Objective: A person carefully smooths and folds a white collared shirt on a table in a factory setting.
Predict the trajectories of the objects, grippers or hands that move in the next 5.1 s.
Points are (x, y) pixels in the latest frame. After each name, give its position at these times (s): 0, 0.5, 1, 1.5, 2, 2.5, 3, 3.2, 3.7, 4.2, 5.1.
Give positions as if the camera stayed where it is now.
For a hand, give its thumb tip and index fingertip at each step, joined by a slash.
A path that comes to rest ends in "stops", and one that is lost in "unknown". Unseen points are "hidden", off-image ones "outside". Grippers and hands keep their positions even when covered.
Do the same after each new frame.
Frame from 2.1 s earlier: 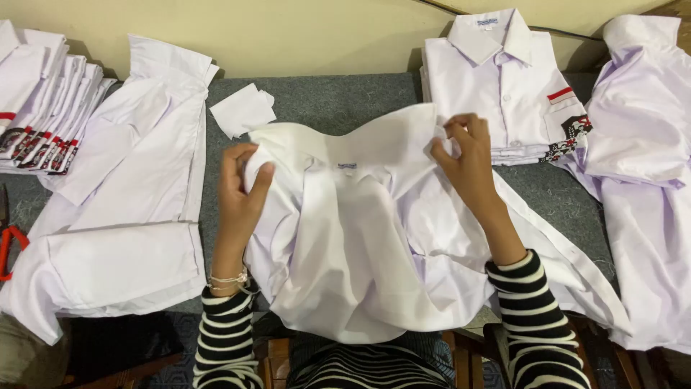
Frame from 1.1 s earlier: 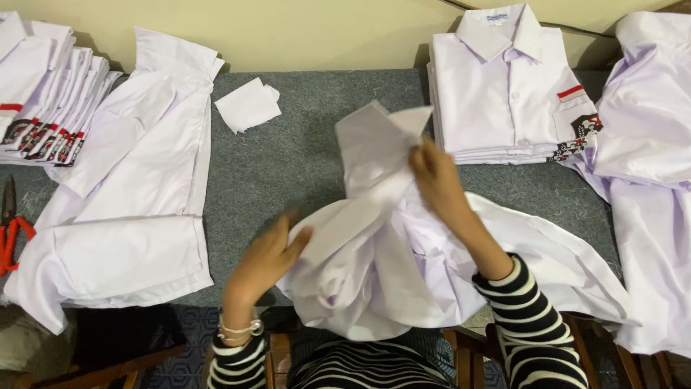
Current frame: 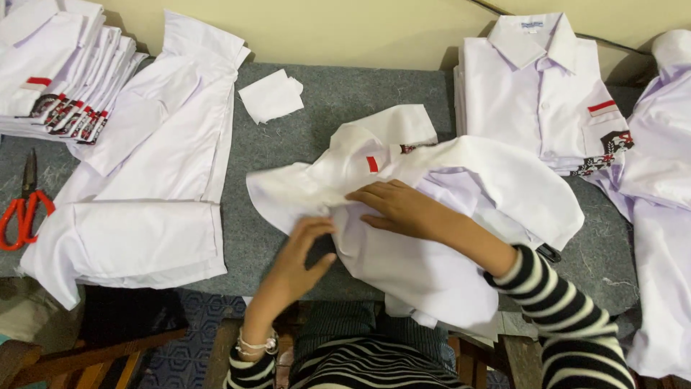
white collared shirt with crest patch: (421, 211) (426, 213) (441, 213) (431, 196) (412, 193) (401, 173) (402, 213) (398, 209) (410, 228) (388, 235) (390, 228)
left hand: (335, 257)/(336, 231) (302, 190)/(291, 164) (265, 159)/(275, 157) (293, 151)/(274, 125) (253, 150)/(249, 146) (161, 91)/(146, 117) (284, 179)/(280, 162) (363, 271)/(371, 241) (259, 312)/(245, 324) (241, 269)/(255, 252) (277, 182)/(260, 188)
right hand: (363, 219)/(349, 197) (480, 302)/(483, 294) (541, 266)/(533, 260) (652, 218)/(615, 218) (564, 255)/(567, 237) (676, 178)/(660, 160) (558, 286)/(569, 226) (554, 285)/(544, 242) (625, 230)/(604, 237) (551, 284)/(557, 283) (519, 247)/(536, 240)

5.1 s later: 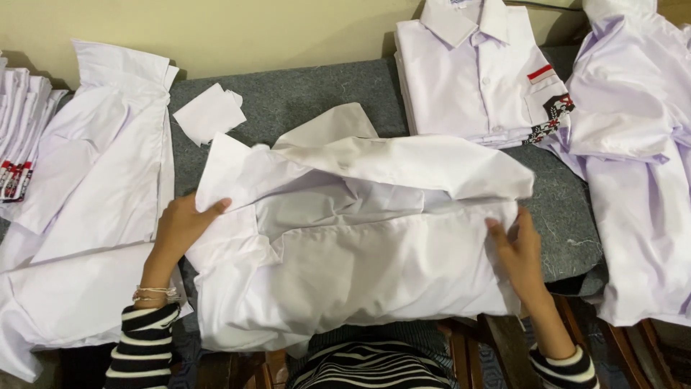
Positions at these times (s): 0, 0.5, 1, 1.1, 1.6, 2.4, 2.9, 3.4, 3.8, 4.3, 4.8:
white collared shirt with crest patch: (356, 229) (329, 204) (350, 206) (350, 208) (349, 201) (345, 183) (347, 200) (343, 204) (349, 214) stops
left hand: (230, 202)/(214, 212) (133, 165)/(104, 165) (190, 245)/(196, 281) (220, 264)/(204, 297) (197, 221)/(198, 201) (206, 247)/(176, 218) (194, 284)/(197, 269) (195, 324)/(193, 302) (225, 340)/(226, 328) (140, 198)/(145, 196) (183, 159)/(174, 146)
right hand: (486, 224)/(500, 214) (530, 141)/(533, 131) (527, 215)/(543, 237) (515, 236)/(544, 262) (524, 199)/(536, 215) (530, 230)/(533, 232) (528, 251)/(536, 247) (526, 258)/(537, 253) (527, 275)/(533, 264) (504, 164)/(512, 158) (497, 120)/(507, 122)

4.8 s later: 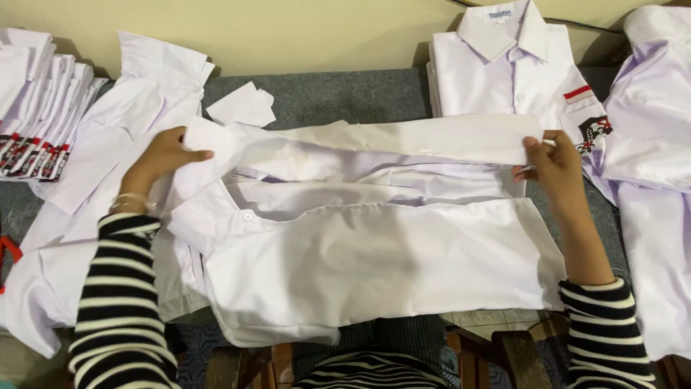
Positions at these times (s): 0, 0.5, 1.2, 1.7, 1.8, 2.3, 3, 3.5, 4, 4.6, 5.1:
white collared shirt with crest patch: (367, 221) (370, 238) (371, 248) (383, 233) (381, 222) (384, 212) (386, 206) (383, 200) (381, 203) (375, 205) (379, 211)
left hand: (212, 155)/(204, 141) (137, 273)/(193, 254) (299, 141)/(276, 161) (229, 68)/(225, 90) (232, 59)/(230, 35) (261, 86)/(259, 70) (182, 203)/(218, 184) (187, 183)/(174, 174) (217, 197)/(203, 196) (221, 277)/(207, 290) (208, 289)/(194, 286)
right hand: (528, 138)/(538, 142) (571, 237)/(571, 236) (504, 174)/(514, 178) (576, 141)/(587, 140) (574, 126)/(583, 125) (544, 107)/(562, 114) (574, 78)/(577, 84) (552, 84)/(564, 88) (550, 118)/(568, 109) (555, 247)/(560, 267) (571, 295)/(593, 312)

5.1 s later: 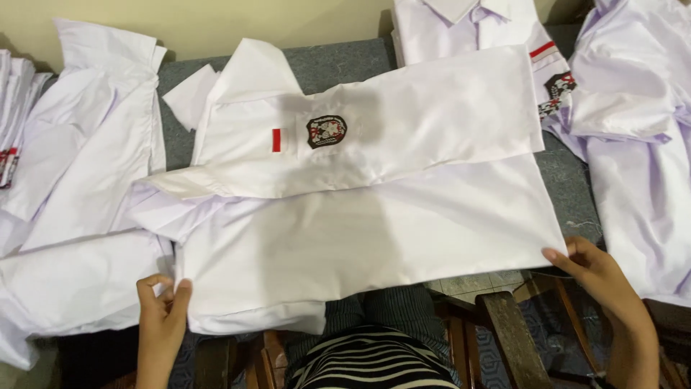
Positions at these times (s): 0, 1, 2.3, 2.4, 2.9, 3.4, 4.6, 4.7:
left hand: (185, 284)/(171, 282) (210, 133)/(204, 143) (190, 95)/(187, 84) (236, 109)/(235, 94) (314, 143)/(294, 112) stops
right hand: (547, 252)/(569, 267) (558, 95)/(561, 89) (519, 47)/(533, 47) (493, 66)/(495, 60) (429, 114)/(429, 83) (392, 145)/(383, 123) (486, 115)/(506, 82) (498, 104)/(528, 76)

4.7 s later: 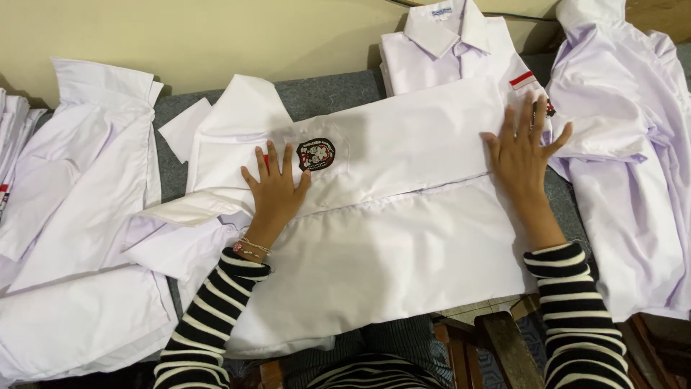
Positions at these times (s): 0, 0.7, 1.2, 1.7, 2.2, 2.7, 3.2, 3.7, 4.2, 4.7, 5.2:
left hand: (307, 174)/(289, 146) (306, 173)/(289, 147) (307, 174)/(288, 146) (284, 244)/(289, 237) (226, 241)/(188, 225) (214, 230)/(207, 239) (218, 238)/(212, 250) (221, 231)/(216, 244) (223, 230)/(219, 240) (224, 228)/(219, 235) (230, 236)/(227, 238)
right hand: (484, 133)/(510, 106) (449, 134)/(455, 103) (431, 116)/(443, 91) (365, 180)/(359, 167) (233, 217)/(228, 195) (234, 220)/(238, 214) (248, 230)/(254, 227) (244, 225)/(241, 221) (243, 226)/(237, 222) (234, 228)/(236, 226) (235, 230)/(242, 227)

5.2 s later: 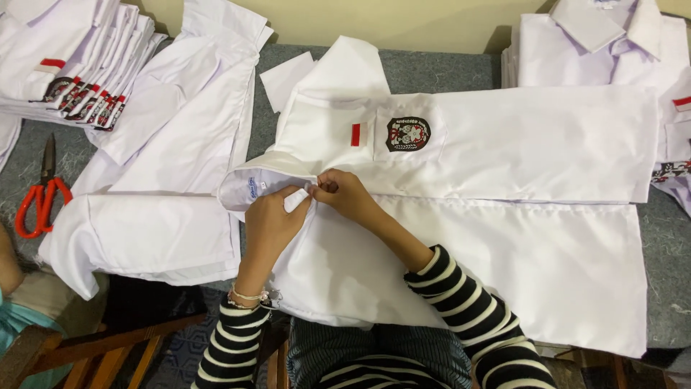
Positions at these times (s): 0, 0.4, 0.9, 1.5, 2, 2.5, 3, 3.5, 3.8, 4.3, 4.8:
left hand: (310, 196)/(306, 197) (308, 195)/(292, 191) (294, 188)/(285, 177) (300, 190)/(293, 179) (302, 188)/(297, 179) (299, 189)/(293, 178) (296, 189)/(298, 183) (294, 192)/(306, 188) (292, 192)/(303, 188) stops
right hand: (310, 192)/(316, 190) (321, 191)/(326, 184) (322, 189)/(329, 180) (325, 183)/(333, 182) (328, 188)/(334, 187) (331, 188)/(336, 194) (326, 190)/(334, 189) (330, 189)/(334, 190) (327, 189)/(329, 192) (325, 184)/(330, 197) (326, 181)/(325, 176)

